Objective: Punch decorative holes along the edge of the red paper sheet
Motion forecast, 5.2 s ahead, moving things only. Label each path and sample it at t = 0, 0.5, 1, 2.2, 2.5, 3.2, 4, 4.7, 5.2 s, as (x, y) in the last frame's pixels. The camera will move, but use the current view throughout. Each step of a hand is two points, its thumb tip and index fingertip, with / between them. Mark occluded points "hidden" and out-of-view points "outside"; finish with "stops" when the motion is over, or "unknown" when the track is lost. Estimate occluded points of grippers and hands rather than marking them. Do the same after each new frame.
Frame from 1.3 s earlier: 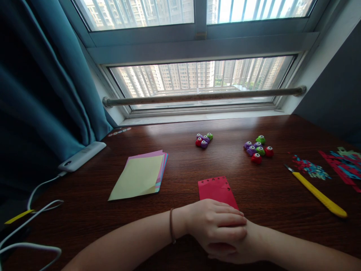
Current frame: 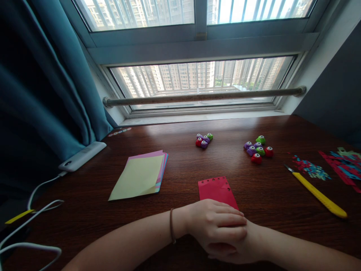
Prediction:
left hand: (235, 258)/(244, 234) (234, 261)/(244, 235) (235, 261)/(244, 235) (235, 268)/(244, 235) (234, 266)/(244, 235) (235, 267)/(244, 235) stops
right hand: (222, 216)/(240, 222) (218, 209)/(234, 207) (224, 213)/(242, 215) (221, 213)/(235, 217) (216, 215)/(231, 220) (218, 217)/(235, 217) (219, 222)/(237, 220) (220, 213)/(235, 215) (217, 215)/(231, 217)

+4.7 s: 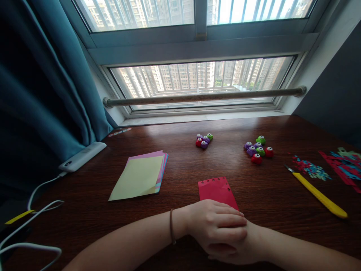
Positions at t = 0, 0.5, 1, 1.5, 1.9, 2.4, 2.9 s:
left hand: (235, 269)/(244, 236) (236, 270)/(244, 236) (234, 269)/(245, 236) (235, 268)/(244, 235) (236, 267)/(244, 235) (236, 260)/(244, 235) (234, 263)/(244, 235)
right hand: (220, 214)/(235, 216) (217, 215)/(231, 218) (221, 223)/(239, 221) (208, 223)/(206, 216) (218, 250)/(212, 233) (204, 241)/(205, 220) unknown

